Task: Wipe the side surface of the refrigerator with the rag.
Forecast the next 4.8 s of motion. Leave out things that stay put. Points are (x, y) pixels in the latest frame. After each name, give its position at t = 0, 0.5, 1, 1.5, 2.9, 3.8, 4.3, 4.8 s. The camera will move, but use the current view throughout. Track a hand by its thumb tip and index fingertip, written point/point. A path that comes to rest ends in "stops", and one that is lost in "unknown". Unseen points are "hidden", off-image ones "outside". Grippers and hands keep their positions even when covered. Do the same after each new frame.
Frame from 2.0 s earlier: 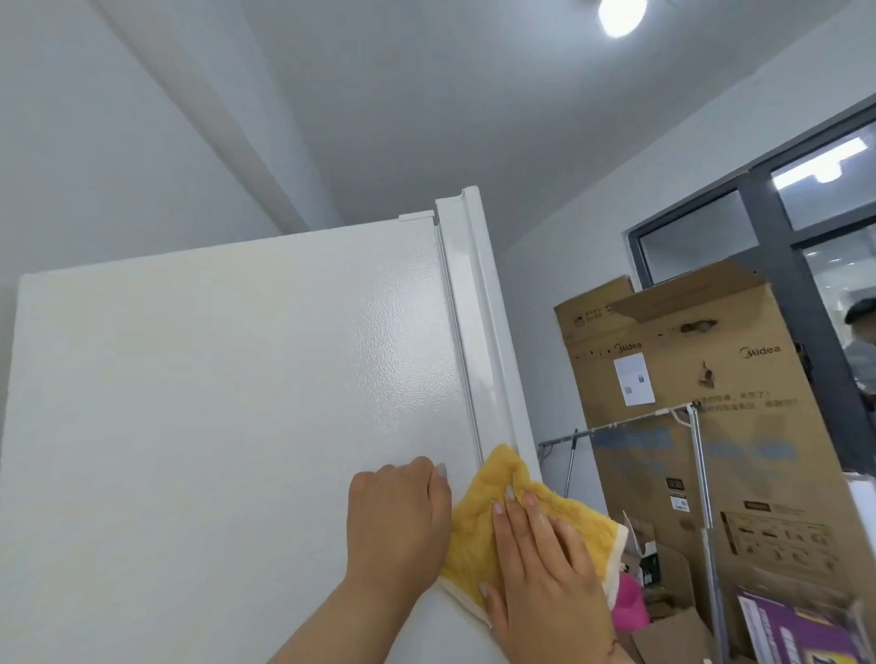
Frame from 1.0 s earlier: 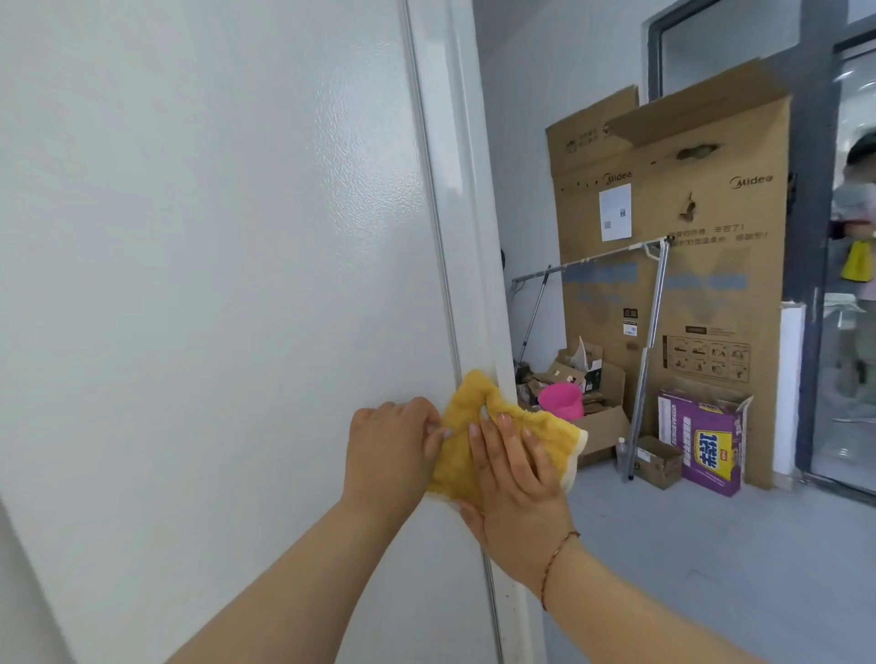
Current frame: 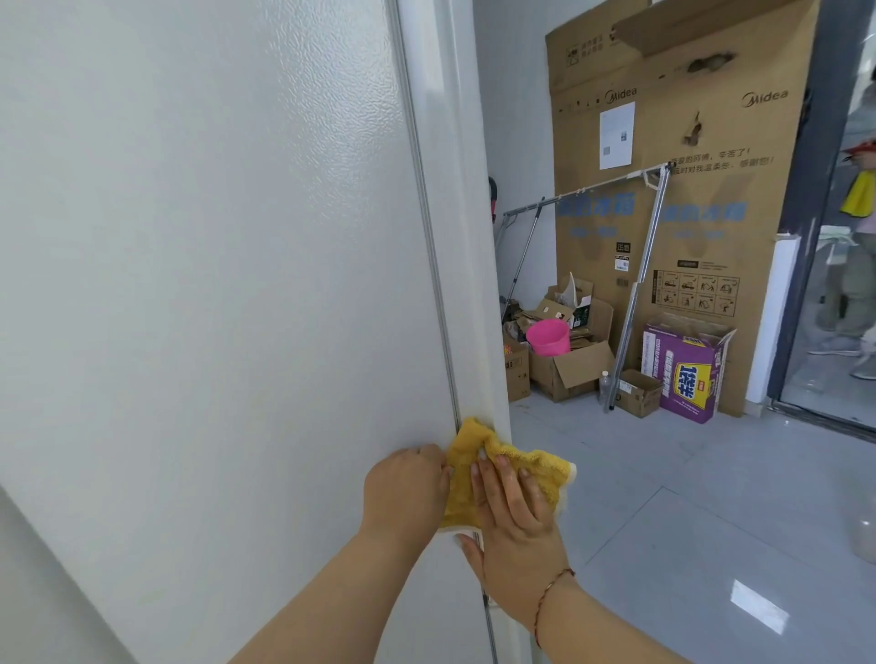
yellow cleaning rag: (495, 470) (494, 472) (494, 479) (507, 531) (517, 598) (521, 628) (509, 603) outside
left hand: (448, 453)/(441, 454) (444, 451)/(436, 459) (450, 473)/(440, 468) (469, 508)/(462, 509) (483, 585)/(485, 600) (501, 622)/(499, 627) (483, 594)/(478, 602) outside
right hand: (463, 520)/(486, 465) (466, 515)/(485, 456) (468, 526)/(479, 470) (478, 589)/(494, 532) (506, 661)/(505, 607) (557, 615)/(515, 647) (557, 601)/(516, 627) (539, 642)/outside

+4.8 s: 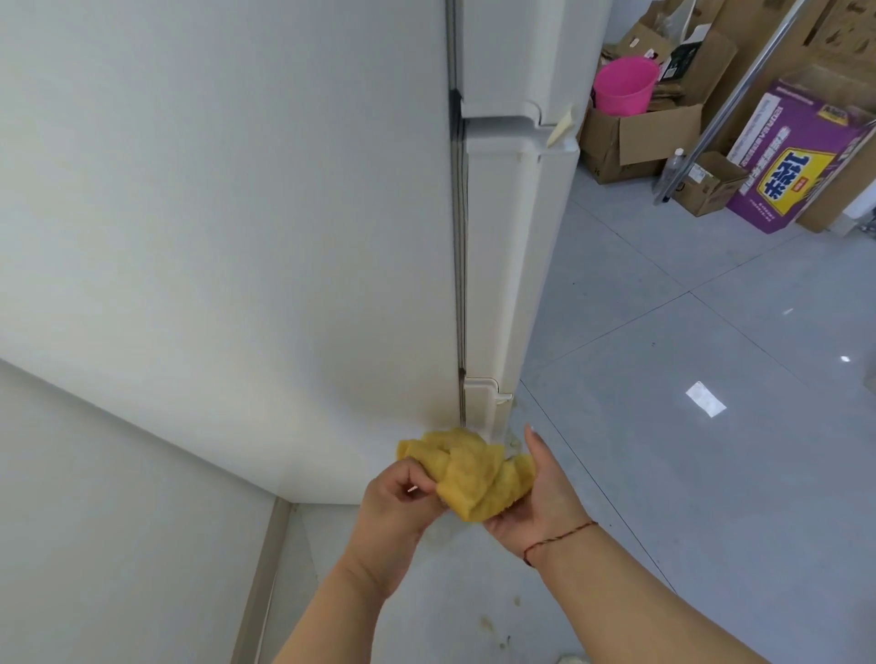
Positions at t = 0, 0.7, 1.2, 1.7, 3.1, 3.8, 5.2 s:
yellow cleaning rag: (468, 474) (478, 555) (470, 559) (468, 532) (469, 481) (473, 426) (425, 436)
left hand: (456, 505)/(430, 497) (449, 533)/(471, 544) (454, 544)/(460, 548) (451, 521)/(459, 524) (455, 486)/(462, 473) (446, 447)/(453, 437) (426, 427)/(419, 427)
right hand: (518, 425)/(471, 450) (494, 533)/(480, 537) (504, 518)/(477, 546) (503, 505)/(473, 518) (519, 482)/(508, 469) (533, 416)/(502, 414) (591, 481)/(536, 450)

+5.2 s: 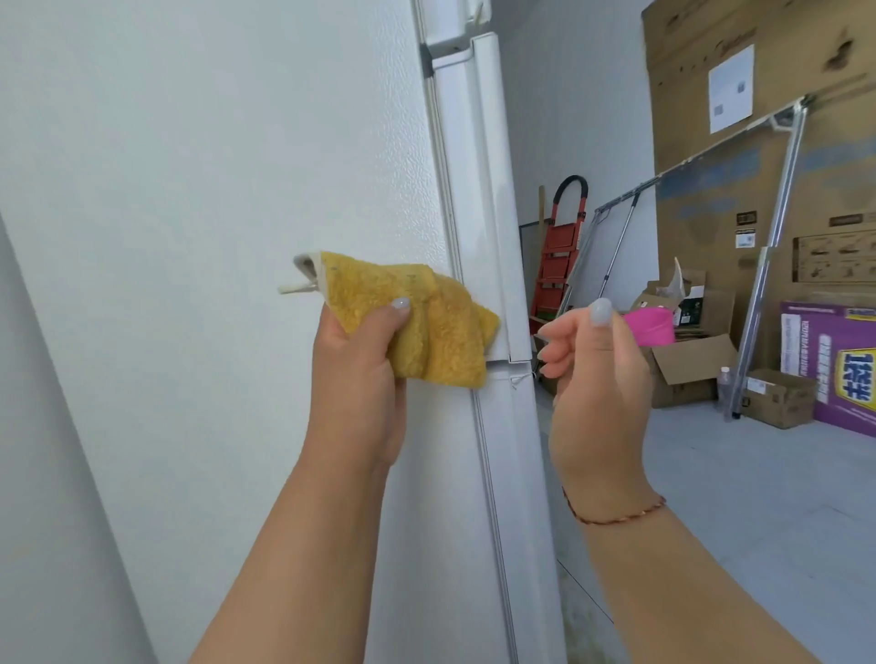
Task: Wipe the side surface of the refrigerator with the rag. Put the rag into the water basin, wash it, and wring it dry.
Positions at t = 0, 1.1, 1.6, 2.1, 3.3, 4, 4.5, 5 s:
yellow cleaning rag: (407, 318) (494, 335) (520, 551) outside outside outside (716, 650) outside
left hand: (408, 302)/(398, 285) (502, 358)/(515, 311) (527, 578)/(528, 529) outside outside (443, 648)/outside (645, 523)/(722, 605) outside
right hand: (611, 306)/(545, 336) (601, 292)/(532, 274) (600, 449)/(527, 445) (558, 625)/(513, 652) outside (509, 652)/outside (666, 555)/(660, 551) outside

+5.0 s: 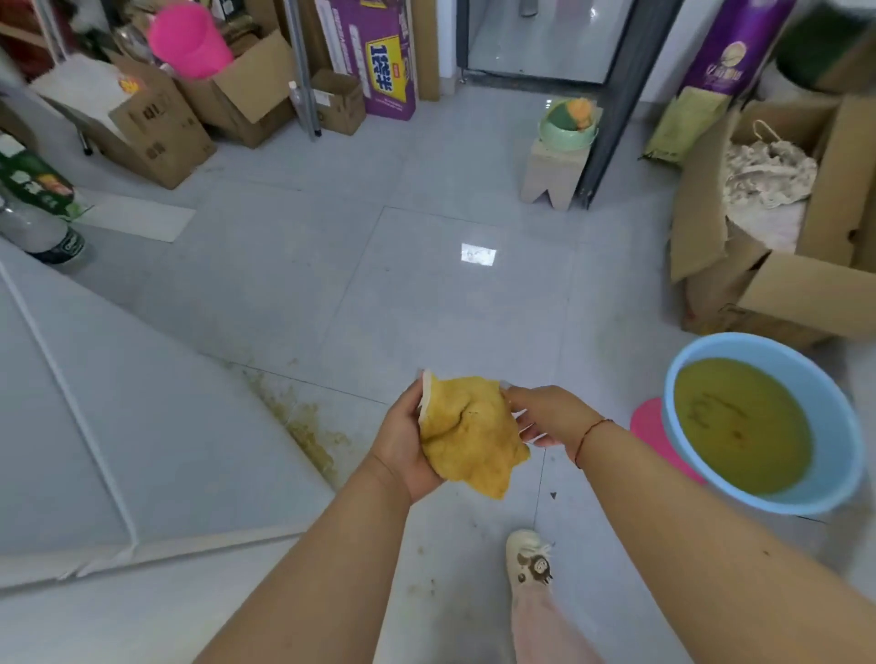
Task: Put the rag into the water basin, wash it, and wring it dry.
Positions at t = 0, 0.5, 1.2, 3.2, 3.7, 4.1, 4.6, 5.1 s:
yellow cleaning rag: (469, 431) (678, 332) (814, 328) (754, 407) (745, 397) (767, 395) (738, 417) (817, 419)
left hand: (428, 374)/(483, 395) (649, 292)/(626, 303) (873, 272)/(867, 284) (770, 388)/(768, 403) (758, 394)/(752, 411) unknown
right hand: (497, 385)/(505, 418) (710, 292)/(713, 295) (809, 377)/(800, 388) (784, 417)/(778, 423) (760, 394)/(757, 386) (799, 393)/(782, 400) (731, 457)/(735, 451) (823, 427)/(827, 428)

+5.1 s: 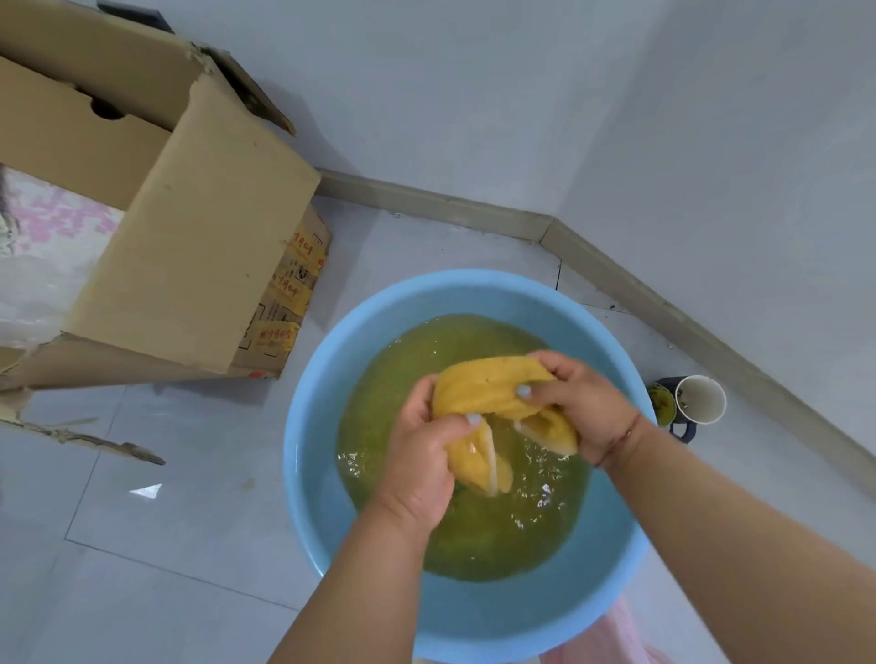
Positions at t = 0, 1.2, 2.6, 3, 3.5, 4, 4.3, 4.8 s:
yellow cleaning rag: (495, 401) (469, 475) (491, 471) (529, 590) hidden (568, 531) (531, 479) (518, 483)
left hand: (480, 421)/(476, 386) (443, 443)/(442, 414) (467, 443)/(469, 448) (431, 281)/(504, 353) unknown
right hand: (514, 398)/(507, 373) (505, 507)/(491, 444) (505, 517)/(493, 466) outside unknown

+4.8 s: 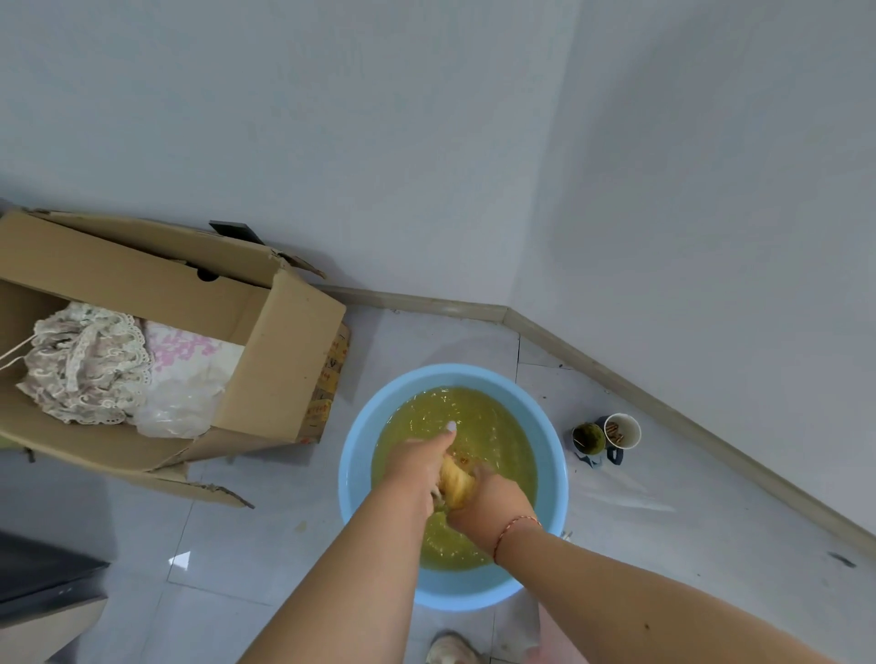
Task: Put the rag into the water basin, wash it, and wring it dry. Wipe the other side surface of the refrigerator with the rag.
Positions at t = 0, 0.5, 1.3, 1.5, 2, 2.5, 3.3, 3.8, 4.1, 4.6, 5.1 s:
yellow cleaning rag: (456, 482) (470, 455) (605, 317) (582, 450) hidden hidden hidden hidden hidden hidden hidden
left hand: (456, 425)/(446, 450) (442, 436)/(432, 403) (459, 375)/(516, 233) (542, 556)/(619, 261) unknown
right hand: (456, 515)/(463, 480) (495, 429)/(494, 439) (711, 39)/(683, 142) outside unknown

